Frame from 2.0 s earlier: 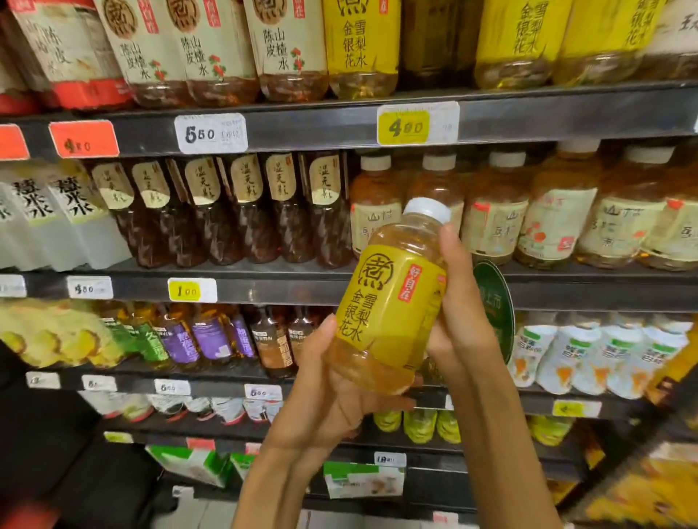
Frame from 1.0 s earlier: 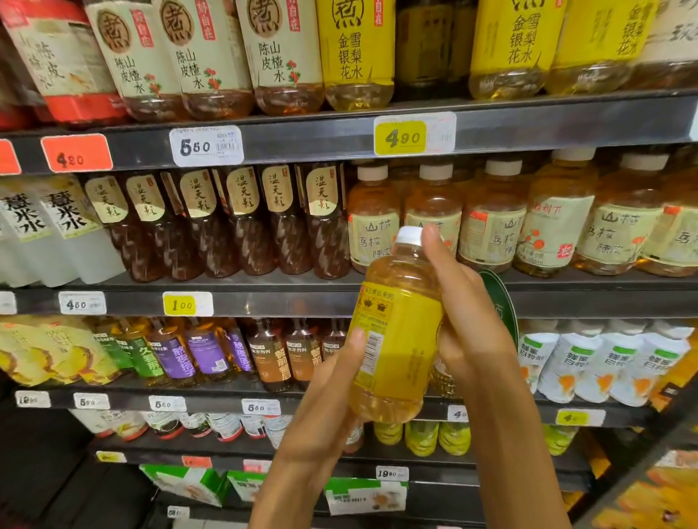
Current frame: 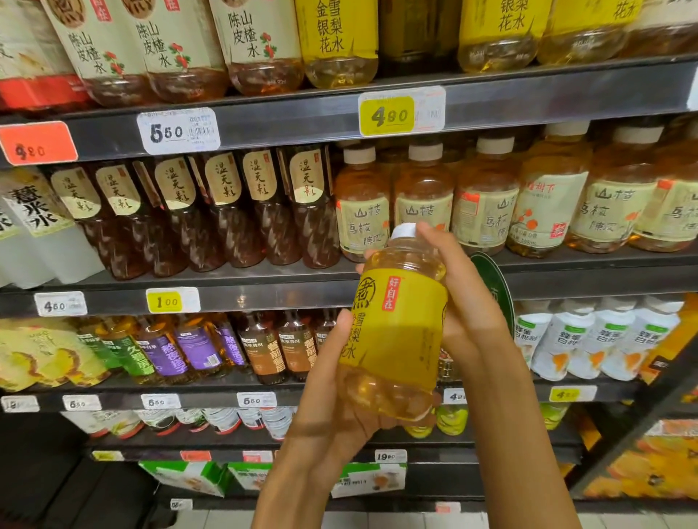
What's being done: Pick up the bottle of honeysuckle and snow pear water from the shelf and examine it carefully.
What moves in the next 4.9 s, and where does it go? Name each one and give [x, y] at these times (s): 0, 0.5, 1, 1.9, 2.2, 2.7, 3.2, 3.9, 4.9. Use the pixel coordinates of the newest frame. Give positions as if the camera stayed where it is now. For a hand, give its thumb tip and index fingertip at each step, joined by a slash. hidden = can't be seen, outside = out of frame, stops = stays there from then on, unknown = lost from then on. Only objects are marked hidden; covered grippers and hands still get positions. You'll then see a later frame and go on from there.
yellow-labelled honeysuckle pear water bottle: [398, 325] [400, 325] [398, 334] [378, 308] [386, 309] [399, 331] [392, 304] [410, 303] [408, 297]
left hand: [360, 314]/[411, 326] [355, 307]/[436, 360] [354, 309]/[438, 363] [382, 318]/[365, 287] [365, 299]/[375, 284] [357, 313]/[401, 309] [387, 328]/[376, 292] [407, 325]/[412, 300] [350, 288]/[404, 288]
right hand: [412, 225]/[382, 234] [407, 240]/[381, 251] [410, 252]/[391, 264] [390, 305]/[380, 233] [386, 310]/[379, 233] [405, 251]/[387, 215] [400, 227]/[386, 217] [437, 202]/[406, 204] [433, 216]/[403, 216]

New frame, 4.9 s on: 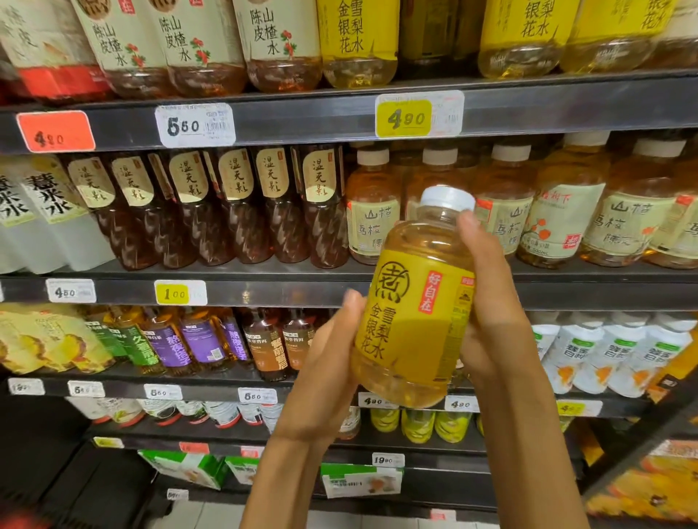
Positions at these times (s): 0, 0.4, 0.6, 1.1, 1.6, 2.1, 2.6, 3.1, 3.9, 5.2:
yellow-labelled honeysuckle pear water bottle: [417, 302] [412, 300] [416, 308] [417, 309] [421, 302] [437, 304] [426, 297] [429, 294] [428, 315] [411, 316]
left hand: [359, 290]/[412, 293] [372, 300]/[420, 300] [394, 312]/[421, 308] [432, 335]/[437, 317] [389, 311]/[436, 311] [393, 307]/[437, 308] [366, 307]/[407, 305] [393, 319]/[402, 305] [370, 327]/[444, 348] [365, 309]/[458, 358]
right hand: [446, 221]/[415, 220] [435, 216]/[401, 216] [437, 226]/[408, 219] [419, 227]/[400, 230] [443, 221]/[414, 215] [463, 227]/[425, 226] [448, 235]/[431, 212] [463, 223]/[432, 205] [468, 233]/[411, 217] [413, 233]/[389, 243]

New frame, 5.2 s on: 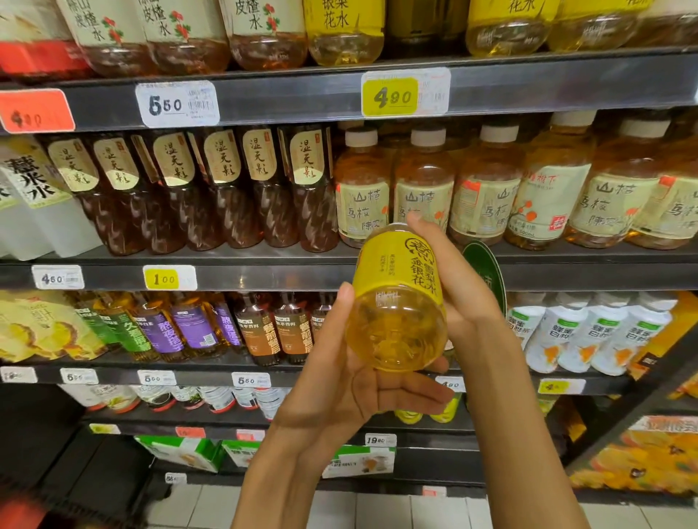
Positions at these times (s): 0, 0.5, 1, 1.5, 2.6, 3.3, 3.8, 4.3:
yellow-labelled honeysuckle pear water bottle: [397, 294] [402, 280] [404, 266] [416, 269] [402, 265] [413, 266] [414, 271] [401, 265]
left hand: [350, 287]/[442, 334] [391, 297]/[418, 306] [418, 330]/[388, 259] [410, 337]/[383, 269] [359, 269]/[389, 260] [367, 256]/[410, 269] [374, 267]/[424, 261] [367, 259]/[412, 269]
right hand: [400, 214]/[377, 225] [405, 192]/[394, 189] [398, 257]/[405, 177] [438, 244]/[412, 160] [395, 182]/[400, 165] [426, 154]/[393, 170] [423, 161]/[393, 161] [403, 175]/[377, 188]

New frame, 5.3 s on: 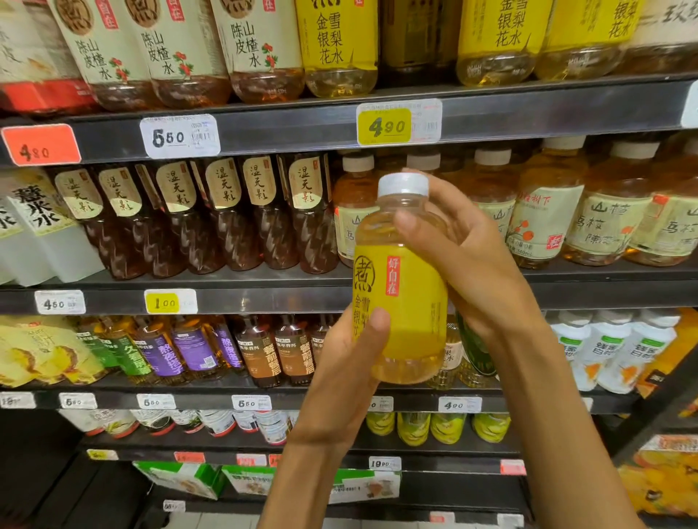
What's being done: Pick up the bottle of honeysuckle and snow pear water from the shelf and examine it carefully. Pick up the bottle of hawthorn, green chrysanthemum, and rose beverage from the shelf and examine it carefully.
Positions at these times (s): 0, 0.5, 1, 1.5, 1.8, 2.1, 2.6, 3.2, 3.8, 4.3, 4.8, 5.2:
yellow-labelled honeysuckle pear water bottle: [400, 284] [400, 267] [387, 278] [396, 252] [410, 213] [441, 52] outside outside stops
yellow-labelled honeysuckle pear water bottle: [503, 25] [503, 25] [503, 25] [503, 25] [503, 25] [503, 25] [503, 25] [503, 25] [503, 25] outside outside outside
left hand: [401, 300]/[408, 286] [403, 314]/[366, 260] [410, 345]/[362, 266] [419, 293]/[357, 232] [428, 282]/[368, 199] [449, 143]/[380, 74] [466, 72]/outside [460, 52]/outside [438, 52]/outside [477, 52]/[462, 5] [551, 70]/outside [639, 107]/[562, 44]
right hand: [391, 218]/[395, 177] [373, 227]/[397, 160] [377, 254]/[361, 191] [360, 267]/[373, 193] [391, 225]/[399, 112] outside outside outside outside outside outside outside

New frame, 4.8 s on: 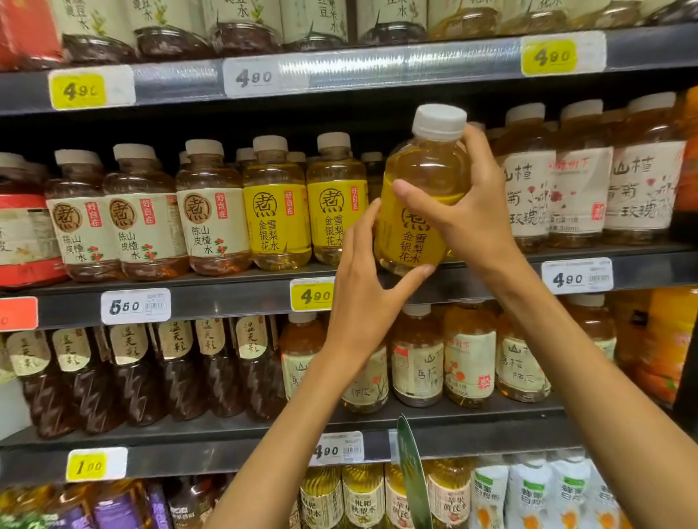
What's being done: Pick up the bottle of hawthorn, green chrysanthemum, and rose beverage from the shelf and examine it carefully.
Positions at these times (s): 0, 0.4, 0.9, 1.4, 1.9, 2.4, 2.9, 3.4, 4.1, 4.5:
yellow-labelled honeysuckle pear water bottle: [423, 194] [441, 260] [381, 392] [357, 413] [343, 399] [335, 399] [336, 400] [346, 395] [356, 401] [345, 394]
left hand: [429, 264]/[374, 199] [459, 325]/[413, 268] [360, 417]/[372, 367] [302, 399]/[355, 380] [301, 382]/[396, 377] [324, 401]/[370, 385] [338, 413]/[372, 384] [297, 388]/[360, 369] [320, 374]/[405, 375] [348, 407]/[377, 386]
right hand: [396, 184]/[433, 133] [417, 208]/[408, 184] [381, 267]/[345, 277] [365, 253]/[337, 283] [367, 238]/[316, 272] [342, 251]/[320, 283] [343, 240]/[327, 273] [355, 236]/[331, 262] [362, 284]/[350, 292] [355, 241]/[342, 254]

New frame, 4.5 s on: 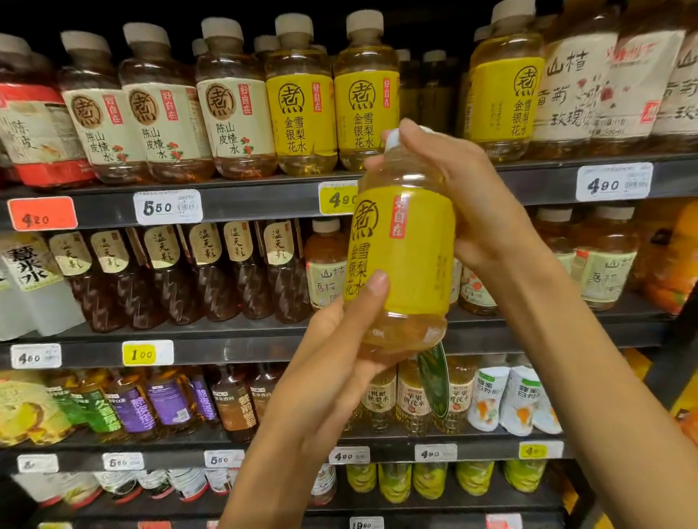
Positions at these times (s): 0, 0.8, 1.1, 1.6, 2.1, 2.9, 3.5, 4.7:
yellow-labelled honeysuckle pear water bottle: [400, 247] [402, 237] [385, 251] [403, 267] [387, 245] [399, 250] [392, 249] [381, 260]
left hand: [392, 275]/[412, 270] [440, 329]/[374, 233] [413, 309]/[356, 216] [422, 344]/[397, 278] [405, 293]/[389, 259] [365, 267]/[402, 249] [368, 255]/[408, 253] [342, 252]/[419, 265]
right hand: [396, 126]/[381, 141] [382, 193]/[404, 121] [375, 251]/[371, 158] [406, 171]/[354, 174] [395, 148]/[364, 163] [419, 133]/[369, 164] [416, 135]/[377, 159] [372, 174]/[345, 203]

